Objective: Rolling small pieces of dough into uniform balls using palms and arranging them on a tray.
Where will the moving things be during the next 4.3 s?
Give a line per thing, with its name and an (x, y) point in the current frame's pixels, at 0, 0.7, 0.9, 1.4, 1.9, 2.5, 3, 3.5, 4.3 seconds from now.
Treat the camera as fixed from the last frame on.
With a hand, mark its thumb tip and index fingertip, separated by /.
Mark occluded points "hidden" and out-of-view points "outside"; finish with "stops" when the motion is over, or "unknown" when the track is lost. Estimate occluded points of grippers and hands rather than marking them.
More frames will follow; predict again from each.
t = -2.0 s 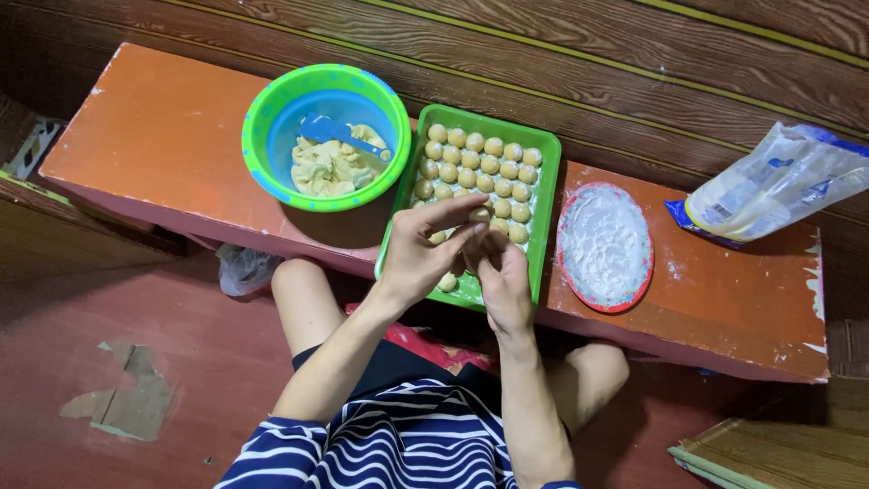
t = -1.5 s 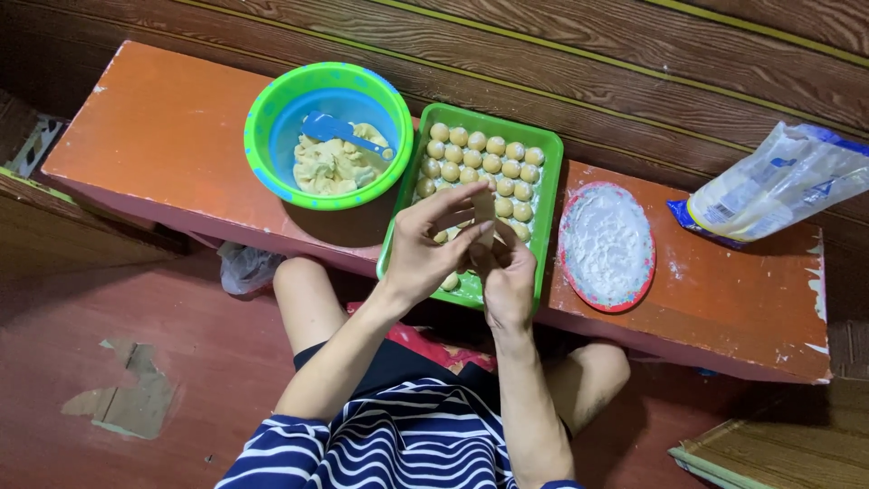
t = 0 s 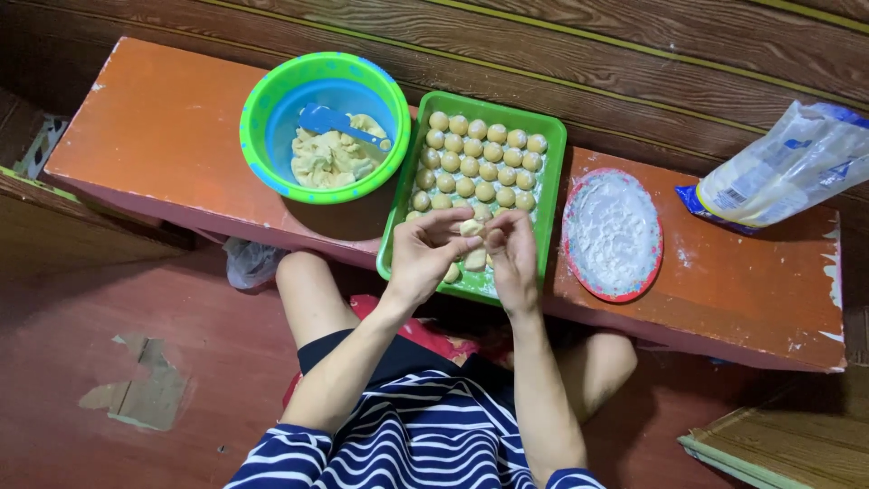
small piece of pale dough: (471, 228) (487, 238) (481, 247) (514, 236) (507, 236) (505, 237) (498, 241) hidden hidden
left hand: (481, 237)/(469, 206) (489, 253)/(484, 211) (480, 250)/(481, 229) (474, 256)/(473, 214) (458, 235)/(464, 213) (451, 226)/(460, 213) (447, 218)/(459, 207) (470, 237)/(485, 199) (451, 204)/(472, 153)
right hand: (486, 230)/(493, 224) (494, 238)/(490, 218) (493, 251)/(477, 214) (519, 226)/(499, 224) (507, 231)/(502, 215) (508, 229)/(495, 221) (510, 232)/(497, 220) (494, 240)/(495, 198) (462, 278)/(485, 194)

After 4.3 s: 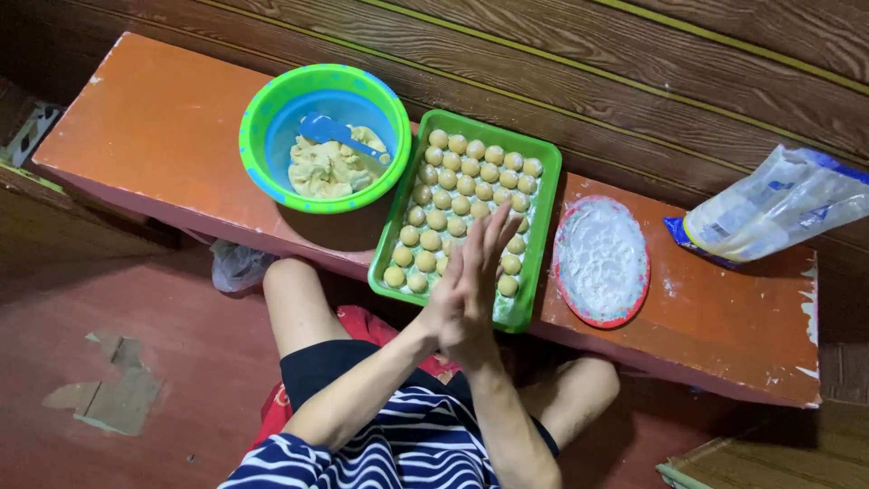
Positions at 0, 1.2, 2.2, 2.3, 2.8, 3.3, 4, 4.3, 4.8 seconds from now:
small piece of pale dough: hidden hidden (476, 321) hidden hidden hidden (456, 307) (457, 311) hidden
left hand: (450, 228)/(472, 179) (474, 267)/(485, 214) (456, 275)/(483, 237) (447, 271)/(481, 237) (411, 258)/(443, 213) (403, 242)/(480, 226) (404, 243)/(484, 223) (406, 254)/(486, 239) (380, 253)/(437, 216)
right hand: (457, 303)/(483, 220) (478, 317)/(490, 244) (481, 312)/(498, 222) (466, 307)/(483, 231) (401, 362)/(418, 247) (424, 313)/(445, 228) (446, 322)/(473, 227) (444, 334)/(465, 236) (399, 360)/(398, 257)

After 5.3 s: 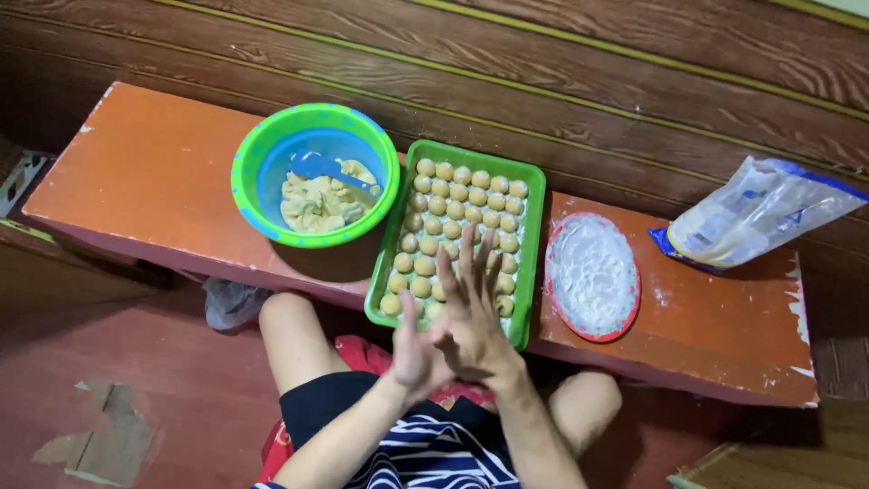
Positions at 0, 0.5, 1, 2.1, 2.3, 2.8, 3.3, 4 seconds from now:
left hand: (394, 285)/(467, 276) (402, 290)/(481, 279) (371, 307)/(439, 268) (384, 354)/(405, 311) (357, 252)/(429, 253) (403, 275)/(479, 267) (367, 307)/(408, 252) (401, 279)/(482, 271)
right hand: (422, 355)/(419, 262) (402, 386)/(396, 282) (412, 354)/(419, 266) (389, 340)/(406, 262) (392, 352)/(403, 273) (420, 330)/(441, 251) (383, 418)/(361, 318) (401, 387)/(415, 300)

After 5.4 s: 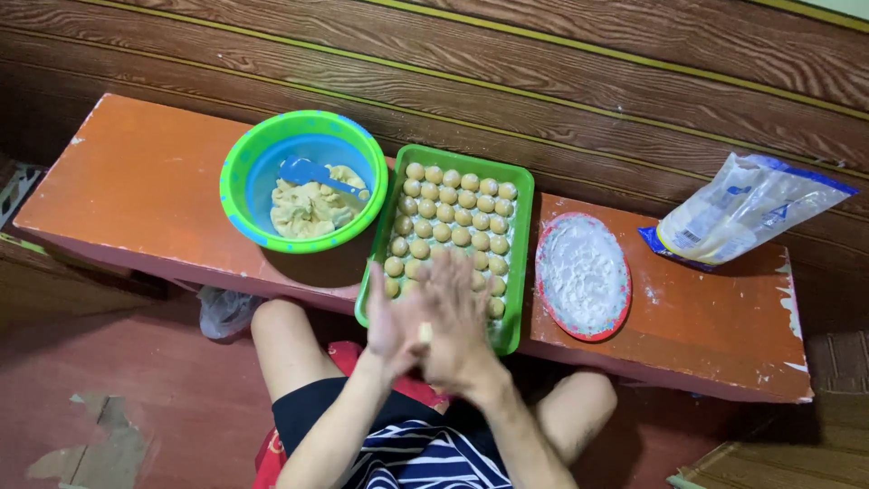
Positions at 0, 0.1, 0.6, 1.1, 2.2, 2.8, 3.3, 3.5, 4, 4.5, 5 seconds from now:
small piece of pale dough: (425, 333) hidden hidden hidden (465, 261) (454, 261) (450, 259) (449, 259) stops
left hand: (382, 262)/(460, 260) (373, 269)/(437, 247) (380, 270)/(440, 253) (397, 269)/(476, 275) (452, 262)/(442, 231) (450, 261)/(437, 233) (455, 268)/(450, 242) (454, 267)/(451, 250) (449, 268)/(450, 265) (452, 268)/(450, 261) (451, 267)/(446, 250)
right hand: (391, 354)/(410, 266) (376, 380)/(380, 289) (386, 370)/(397, 272) (396, 359)/(422, 268) (470, 261)/(470, 243) (451, 259)/(471, 236) (459, 260)/(462, 243) (457, 259)/(460, 242) (456, 262)/(463, 247) stops

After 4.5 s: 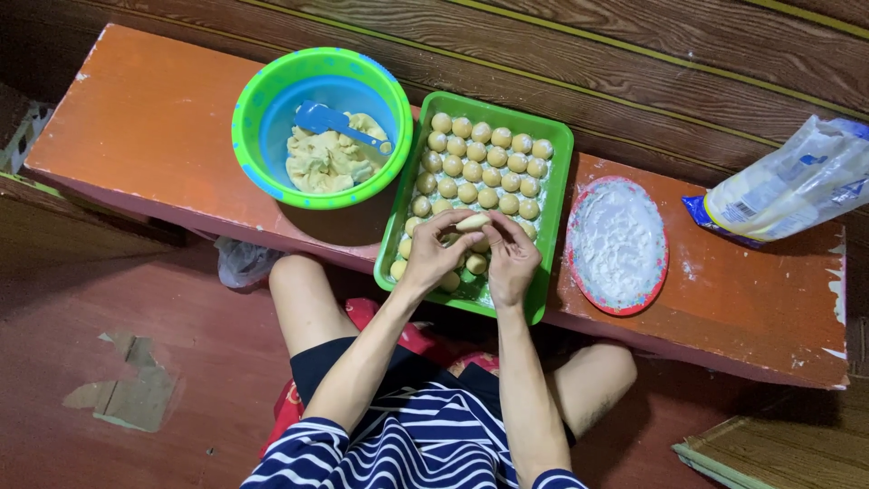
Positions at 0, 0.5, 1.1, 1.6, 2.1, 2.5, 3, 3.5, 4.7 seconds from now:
small piece of pale dough: (472, 223) (472, 224) (475, 226) (480, 243) (466, 257) (472, 259) (499, 264) (486, 262) (479, 274)
left hand: (481, 231)/(480, 223) (480, 230)/(475, 211) (479, 231)/(476, 218) (481, 243)/(480, 236) (470, 252)/(468, 238) (477, 256)/(479, 251) (497, 273)/(497, 262) (495, 263)/(492, 270) (484, 268)/(490, 263)
right hand: (481, 226)/(491, 210) (482, 225)/(488, 210) (484, 226)/(504, 204) (485, 240)/(493, 219) (480, 250)/(493, 219) (479, 258)/(492, 228) (492, 260)/(504, 233) (488, 264)/(498, 234) (486, 270)/(498, 237)

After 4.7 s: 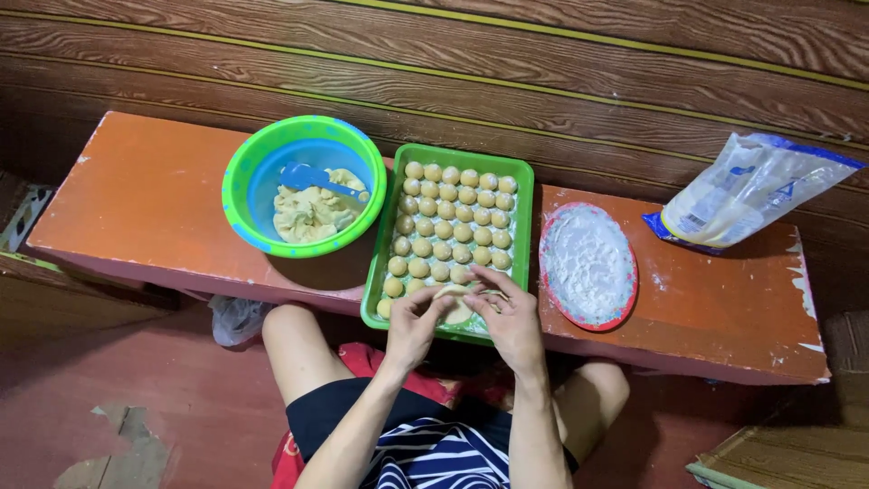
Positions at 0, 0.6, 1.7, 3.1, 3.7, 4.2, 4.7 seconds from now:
small piece of pale dough: (455, 303) (457, 300) (459, 294) (466, 288) (467, 290) (458, 286) (460, 294)
right hand: (461, 298)/(468, 267) (467, 293)/(473, 274) (462, 286)/(470, 259) (466, 274)/(463, 257) (473, 275)/(480, 241) (465, 288)/(471, 250) (472, 287)/(475, 243)

